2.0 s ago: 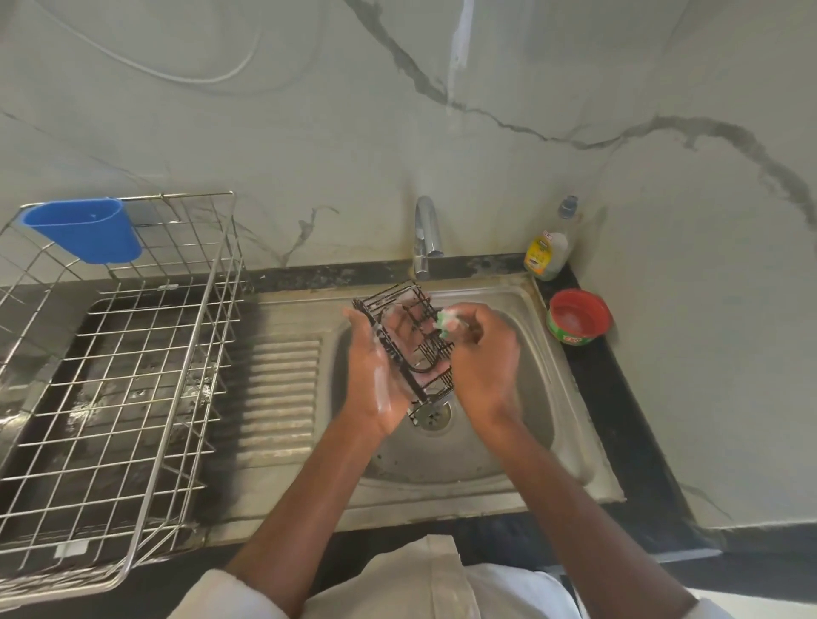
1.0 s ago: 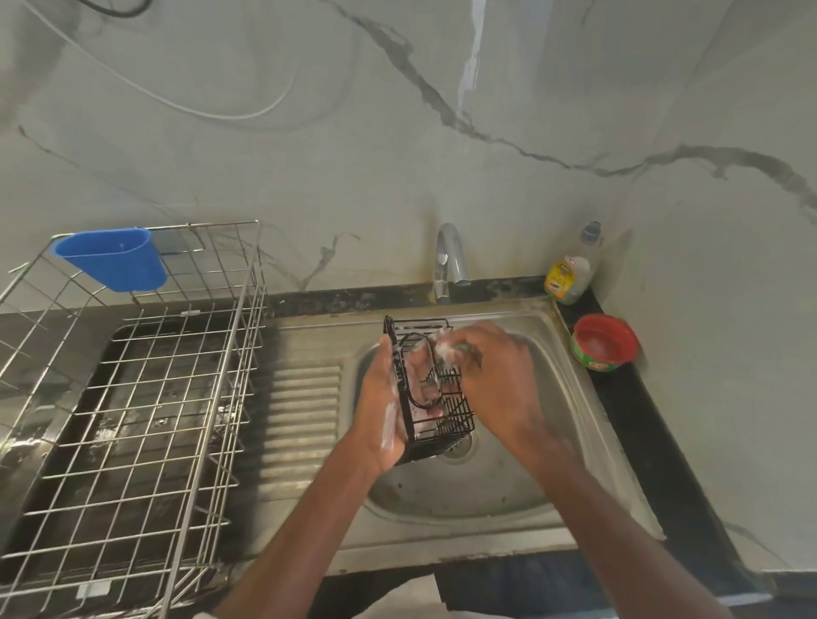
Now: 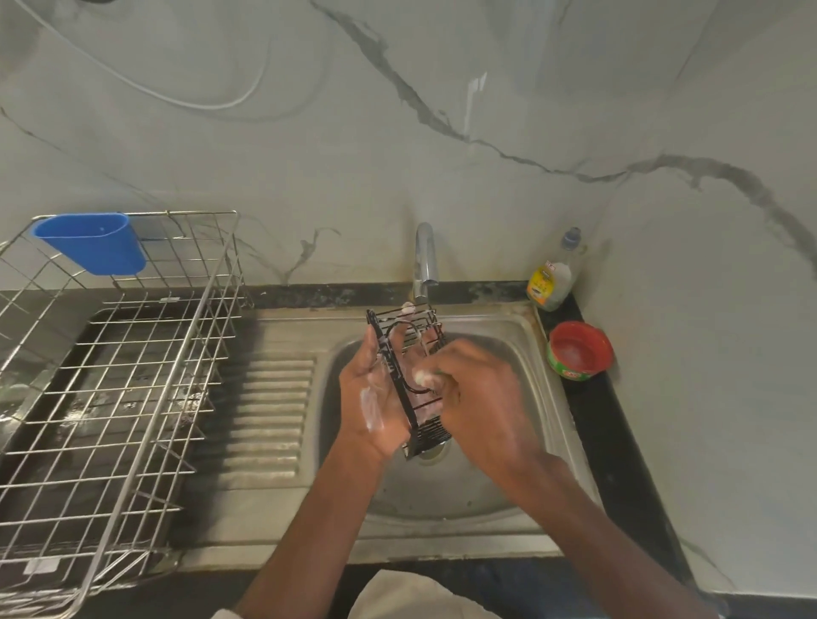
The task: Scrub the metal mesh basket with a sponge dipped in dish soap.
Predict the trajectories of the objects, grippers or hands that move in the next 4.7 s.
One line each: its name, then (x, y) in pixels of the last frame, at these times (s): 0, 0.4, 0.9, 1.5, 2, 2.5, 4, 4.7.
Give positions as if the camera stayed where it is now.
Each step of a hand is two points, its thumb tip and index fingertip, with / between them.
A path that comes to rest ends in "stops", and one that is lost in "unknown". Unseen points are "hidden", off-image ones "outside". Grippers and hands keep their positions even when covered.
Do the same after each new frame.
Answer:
black wire mesh basket: (411, 379) (434, 358) (425, 361) (420, 359) (444, 371) (434, 367) (443, 398) (430, 387)
small soapy green sponge: (424, 379) (435, 382) (449, 383) (439, 374) (440, 311) (465, 370) (494, 328) (436, 366)
left hand: (385, 328)/(424, 328) (414, 325)/(456, 325) (390, 319)/(416, 308) (367, 322)/(414, 309) (397, 319)/(448, 322) (384, 317)/(437, 320) (427, 333)/(480, 337) (393, 334)/(479, 356)
right hand: (445, 382)/(422, 385) (451, 386)/(430, 377) (462, 390)/(444, 378) (468, 373)/(446, 362) (461, 307)/(442, 303) (489, 386)/(467, 368) (496, 334)/(496, 318) (471, 371)/(450, 361)

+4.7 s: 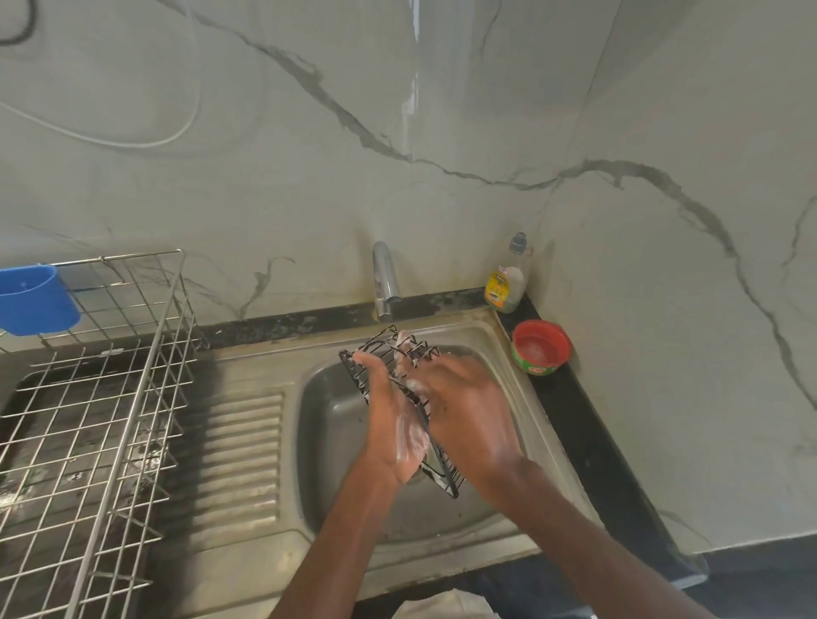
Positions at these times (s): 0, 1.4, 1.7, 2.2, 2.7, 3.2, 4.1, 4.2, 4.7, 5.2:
black wire mesh basket: (408, 402) (402, 388) (410, 387) (431, 402) (425, 396) (429, 401) (420, 387) (412, 384) (409, 379) (424, 399)
small soapy green sponge: (411, 380) (410, 409) (412, 385) (440, 359) (437, 366) (392, 389) (387, 375) (413, 367) (402, 390) (424, 347)
left hand: (364, 354)/(452, 363) (348, 348)/(418, 354) (355, 347)/(428, 358) (362, 357)/(432, 356) (355, 353)/(414, 347) (357, 349)/(412, 352) (351, 328)/(396, 339) (347, 330)/(386, 333) (338, 339)/(372, 341) (343, 337)/(403, 344)
right hand: (445, 380)/(424, 373) (441, 395)/(419, 389) (439, 384)/(415, 378) (456, 375)/(442, 368) (459, 376)/(436, 369) (417, 390)/(399, 390) (406, 376)/(395, 373) (427, 381)/(410, 372) (420, 398)/(397, 386) (434, 355)/(421, 343)

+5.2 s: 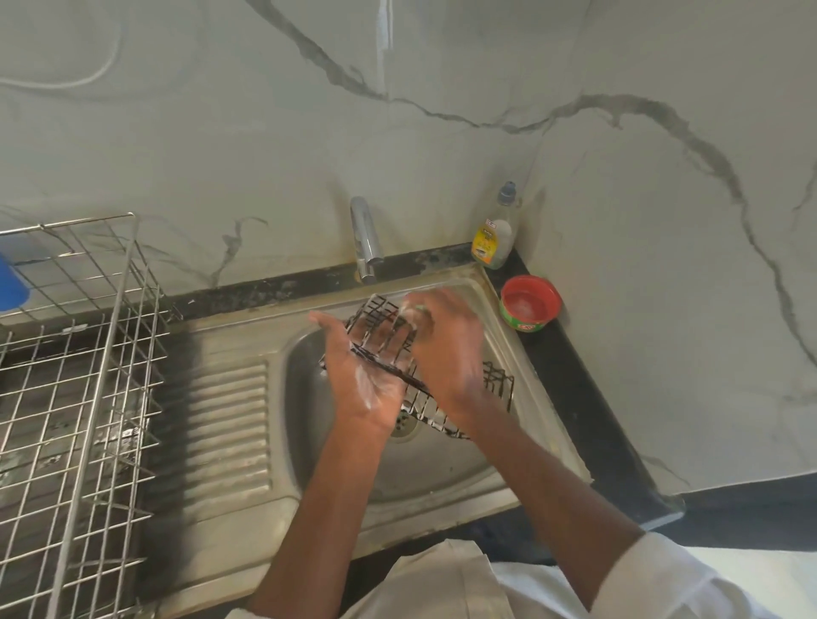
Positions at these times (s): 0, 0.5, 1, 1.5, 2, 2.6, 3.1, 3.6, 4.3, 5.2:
black wire mesh basket: (414, 366) (401, 364) (413, 375) (415, 382) (414, 390) (393, 375) (391, 380) (383, 372) (385, 371) (374, 370)
small soapy green sponge: (411, 313) (395, 344) (416, 345) (451, 337) (442, 344) (437, 336) (411, 335) (409, 331) (409, 344) (420, 357)
left hand: (323, 306)/(389, 310) (304, 301)/(372, 307) (308, 310)/(382, 313) (318, 307)/(386, 316) (313, 318)/(374, 323) (323, 338)/(389, 329) (336, 330)/(404, 333) (332, 337)/(387, 319) (353, 332)/(396, 316) (342, 335)/(385, 323)
right hand: (422, 320)/(408, 308) (412, 343)/(391, 343) (429, 346)/(422, 335) (459, 339)/(442, 326) (444, 343)/(432, 341) (437, 330)/(433, 326) (429, 339)/(406, 328) (424, 339)/(402, 320) (418, 347)/(400, 335) (422, 359)/(400, 342)

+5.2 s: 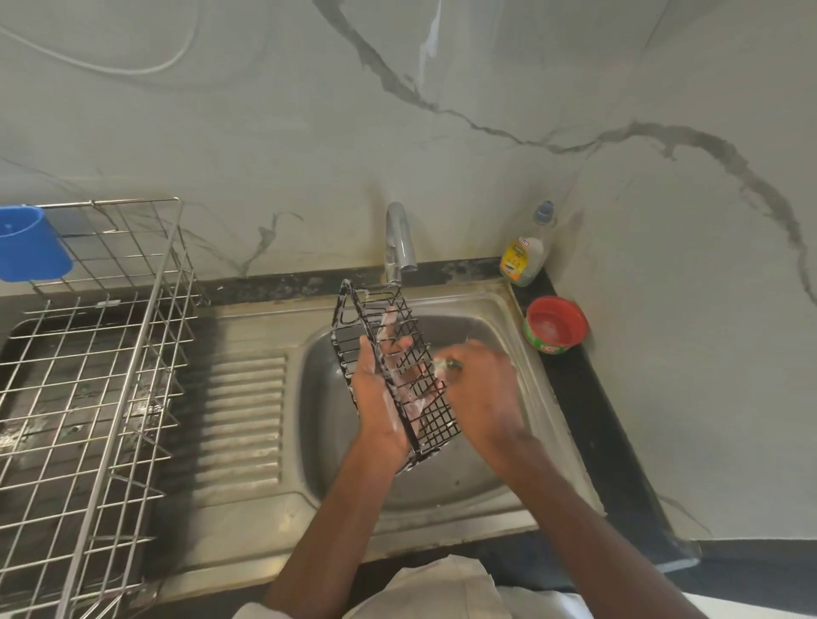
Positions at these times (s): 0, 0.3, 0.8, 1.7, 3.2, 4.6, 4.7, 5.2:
black wire mesh basket: (396, 376) (399, 375) (382, 364) (379, 364) (388, 391) (371, 368) (367, 370) (375, 373)
small soapy green sponge: (443, 369) (432, 345) (390, 410) (394, 380) (443, 378) (402, 398) (384, 366) (415, 373)
left hand: (367, 338)/(411, 331) (372, 337)/(407, 324) (359, 335)/(391, 324) (360, 338)/(399, 326) (342, 354)/(386, 340) (349, 336)/(394, 330) (360, 335)/(398, 333) (337, 330)/(392, 334)
right hand: (445, 371)/(424, 351) (443, 348)/(421, 335) (412, 404)/(383, 405) (422, 387)/(391, 365) (442, 367)/(427, 373) (421, 394)/(392, 381) (406, 369)/(381, 359) (433, 376)/(416, 364)

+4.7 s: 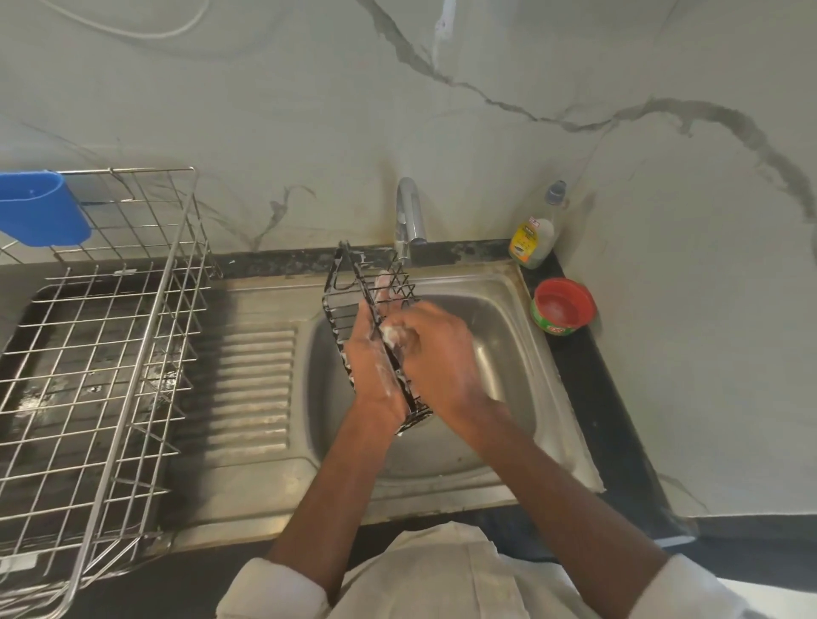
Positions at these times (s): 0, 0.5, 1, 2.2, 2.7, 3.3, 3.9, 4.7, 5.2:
black wire mesh basket: (375, 338) (383, 342) (406, 352) (407, 337) (400, 341) (397, 341) (393, 338) (409, 350) (435, 354)
small soapy green sponge: (392, 334) (423, 343) (463, 306) (416, 339) (402, 331) (439, 350) (419, 372) (460, 332) (477, 343)
left hand: (369, 305)/(407, 303) (347, 298)/(401, 305) (401, 300)/(444, 319) (368, 301)/(451, 330) (370, 300)/(445, 322) (341, 304)/(392, 300) (342, 304)/(412, 312) (426, 386)/(424, 348) (441, 415)/(429, 364)
right hand: (413, 339)/(390, 328) (440, 346)/(424, 333) (465, 306)/(460, 302) (439, 337)/(415, 325) (415, 328)/(402, 328) (461, 360)/(446, 352) (432, 367)/(413, 363) (464, 337)/(448, 332) (475, 347)/(464, 344)

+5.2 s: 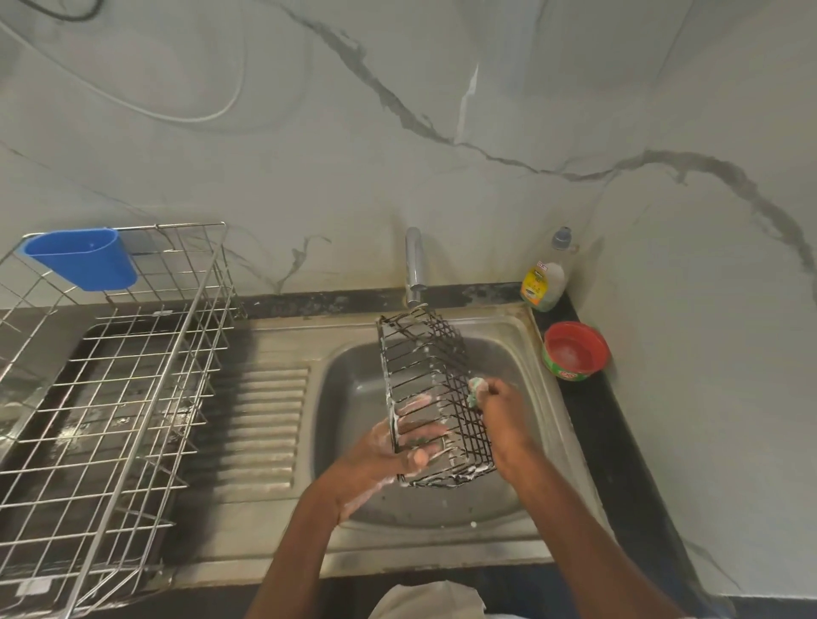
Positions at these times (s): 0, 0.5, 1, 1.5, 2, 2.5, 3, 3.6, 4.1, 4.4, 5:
black wire mesh basket: (434, 398) (437, 413) (448, 421) (448, 372) (442, 380) (431, 383) (433, 384) (428, 387) (438, 385) stops
small soapy green sponge: (479, 388) (485, 395) (483, 402) (448, 379) (415, 389) (491, 379) (516, 385) (501, 378) (457, 400) (514, 390) (513, 367)
left hand: (434, 462)/(427, 408) (371, 313)/(376, 334) (390, 348)/(396, 362) (398, 359)/(404, 363) (385, 367)/(396, 373) (372, 371)/(382, 377) (371, 370)/(381, 376) (371, 375)/(381, 380) (374, 373)/(384, 379) (374, 375)/(383, 380) (378, 370)/(389, 373)
right hand: (477, 392)/(466, 389) (480, 395)/(476, 398) (479, 399)/(478, 401) (455, 382)/(441, 375) (438, 398)/(413, 384) (495, 397)/(475, 379) (527, 396)/(512, 384) (510, 387)/(493, 375) (481, 405)/(464, 396) (522, 400)/(506, 389) (525, 377)/(510, 366)

